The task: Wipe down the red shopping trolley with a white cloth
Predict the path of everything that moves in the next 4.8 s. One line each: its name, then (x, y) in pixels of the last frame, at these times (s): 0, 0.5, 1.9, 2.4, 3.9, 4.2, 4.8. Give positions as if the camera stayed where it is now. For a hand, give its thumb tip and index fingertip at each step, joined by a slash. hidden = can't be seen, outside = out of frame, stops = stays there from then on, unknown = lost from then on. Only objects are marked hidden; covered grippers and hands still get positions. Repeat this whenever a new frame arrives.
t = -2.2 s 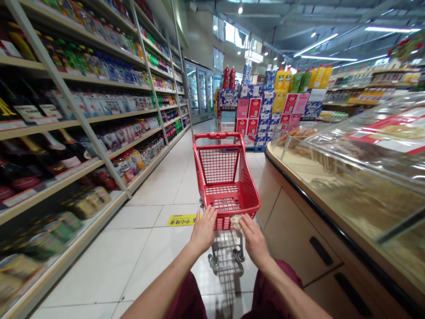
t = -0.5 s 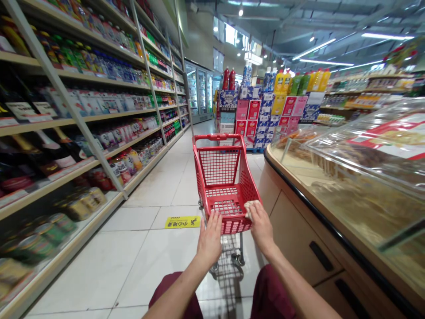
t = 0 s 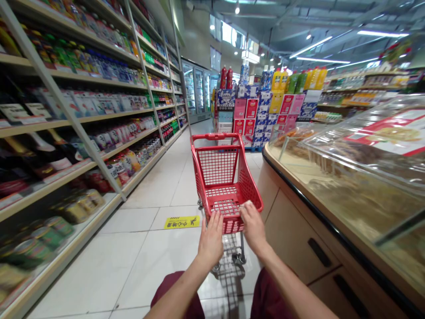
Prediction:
white cloth: (245, 206) (232, 210) (254, 209) (251, 208) (248, 205) (237, 208) (247, 214)
left hand: (216, 239)/(222, 216) (214, 238)/(222, 216) (215, 242)/(224, 219) (215, 243)/(223, 219) (222, 229)/(226, 210) (221, 228)/(225, 210) (248, 220)/(246, 207)
right hand: (248, 216)/(240, 207) (242, 220)/(233, 211) (254, 219)/(247, 207) (253, 220)/(247, 208) (256, 219)/(246, 209) (252, 219)/(241, 209) (255, 221)/(251, 201)

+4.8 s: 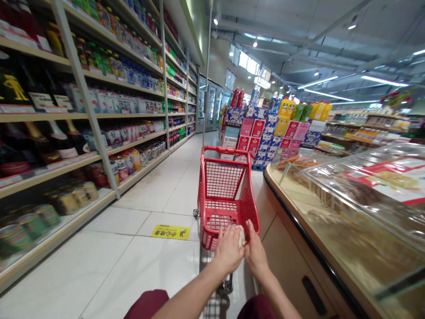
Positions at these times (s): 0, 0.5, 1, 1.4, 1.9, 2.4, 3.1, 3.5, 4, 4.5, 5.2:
white cloth: (240, 236) (230, 233) (229, 233) (221, 232) (232, 237) (223, 235) (231, 239) (227, 237) (230, 237) (213, 235) (224, 222)
left hand: (241, 243)/(240, 228) (222, 234)/(227, 229) (219, 236)/(224, 228) (214, 235)/(220, 227) (222, 240)/(227, 232) (218, 239)/(223, 232) (222, 240)/(227, 233) (220, 239)/(225, 232) (222, 239)/(227, 233) (210, 235)/(214, 234) (224, 226)/(228, 220)
right hand: (248, 245)/(246, 222) (243, 245)/(239, 223) (242, 245)/(238, 225) (241, 245)/(237, 226) (240, 247)/(238, 226) (244, 248)/(243, 225) (242, 249)/(240, 229) (243, 249)/(240, 228) (241, 248)/(238, 229) (236, 250)/(237, 232) (242, 243)/(238, 240)

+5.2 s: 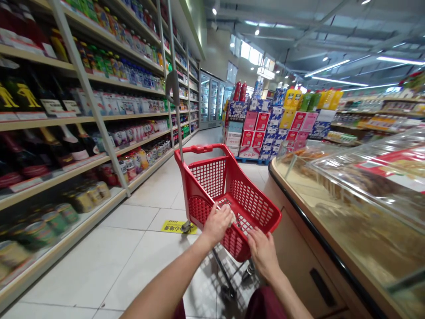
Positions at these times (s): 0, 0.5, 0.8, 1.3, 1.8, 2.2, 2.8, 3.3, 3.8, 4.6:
red shopping trolley: (226, 199) (226, 203) (228, 205) (226, 206) (220, 208) (219, 209) (221, 205) (226, 205) stops
white cloth: (230, 216) (236, 219) (207, 194) (220, 206) (205, 200) (214, 208) (222, 210) (229, 213) stops
left hand: (230, 220)/(234, 215) (226, 220)/(232, 214) (202, 194)/(206, 190) (209, 205)/(215, 200) (201, 208)/(209, 200) (207, 214)/(215, 205) (215, 214)/(222, 207) (220, 215)/(227, 208) (217, 216)/(225, 210) (213, 213)/(222, 207)
right hand: (249, 237)/(245, 234) (263, 234)/(262, 245) (263, 227)/(262, 226) (266, 227)/(262, 230) (263, 226)/(258, 232) (249, 227)/(245, 221) (257, 231)/(254, 223) (259, 229)/(254, 226) stops

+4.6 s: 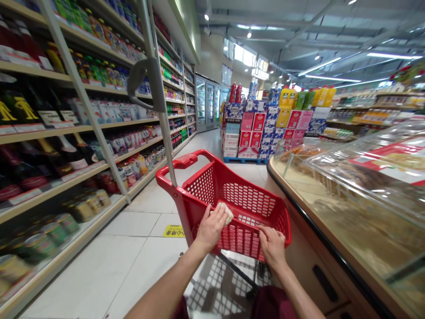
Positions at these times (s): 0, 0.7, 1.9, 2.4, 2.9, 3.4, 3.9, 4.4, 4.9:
red shopping trolley: (226, 207) (224, 208) (221, 202) (220, 211) (216, 212) (214, 210) (213, 211) (217, 210) (218, 210)
white cloth: (226, 214) (231, 214) (225, 212) (280, 234) (272, 226) (283, 224) (268, 224) (258, 223) (272, 220)
left hand: (213, 215)/(221, 208) (220, 217)/(228, 209) (214, 208)/(214, 204) (223, 213)/(218, 213) (224, 215)/(221, 216) (225, 216)/(226, 214) unknown
right hand: (261, 230)/(255, 227) (262, 230)/(256, 226) (222, 218)/(222, 206) (283, 239)/(275, 227) (270, 230)/(264, 220) (277, 230)/(269, 217) (272, 230)/(264, 220) (262, 230)/(254, 217) (274, 225)/(270, 212)

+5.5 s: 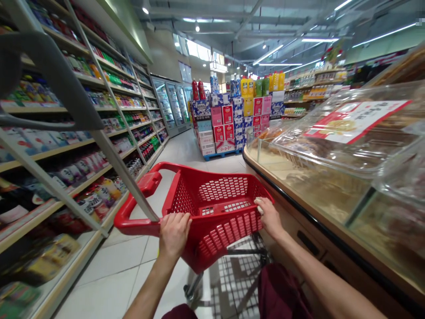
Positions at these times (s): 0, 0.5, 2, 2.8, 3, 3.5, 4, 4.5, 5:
white cloth: (259, 206) (260, 204) (258, 204) (227, 192) (231, 209) (264, 198) (256, 201) (268, 200) (269, 199)
right hand: (262, 212)/(252, 202) (264, 210)/(256, 199) (259, 209)/(249, 199) (228, 201)/(220, 193) (234, 212)/(228, 209) (260, 205)/(255, 200) (260, 209)/(252, 200) (269, 209)/(262, 200) (266, 207)/(258, 198)

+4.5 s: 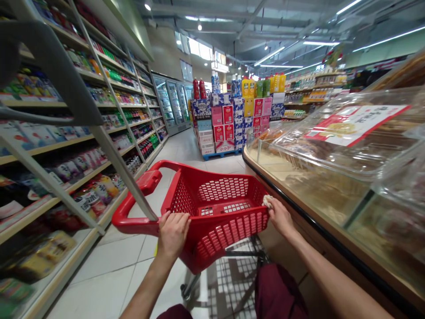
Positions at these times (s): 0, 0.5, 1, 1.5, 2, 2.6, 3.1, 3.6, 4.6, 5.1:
white cloth: (268, 202) (268, 201) (247, 204) (215, 211) (73, 131) (121, 212) (126, 207) (114, 169) (208, 214) (191, 251)
left hand: (189, 218)/(191, 216) (189, 218)/(192, 216) (190, 218)/(193, 216) (148, 226)/(148, 216) (142, 230)/(151, 220) (139, 232)/(150, 219) (139, 234)/(150, 218) (139, 233)/(150, 219) stops
right hand: (268, 210)/(261, 201) (265, 209)/(257, 199) (249, 213)/(241, 202) (220, 221)/(210, 210) (112, 168)/(84, 160) (136, 211)/(121, 208) (142, 210)/(123, 209) (142, 198)/(123, 194) (208, 224)/(195, 214) (189, 256)/(181, 251)

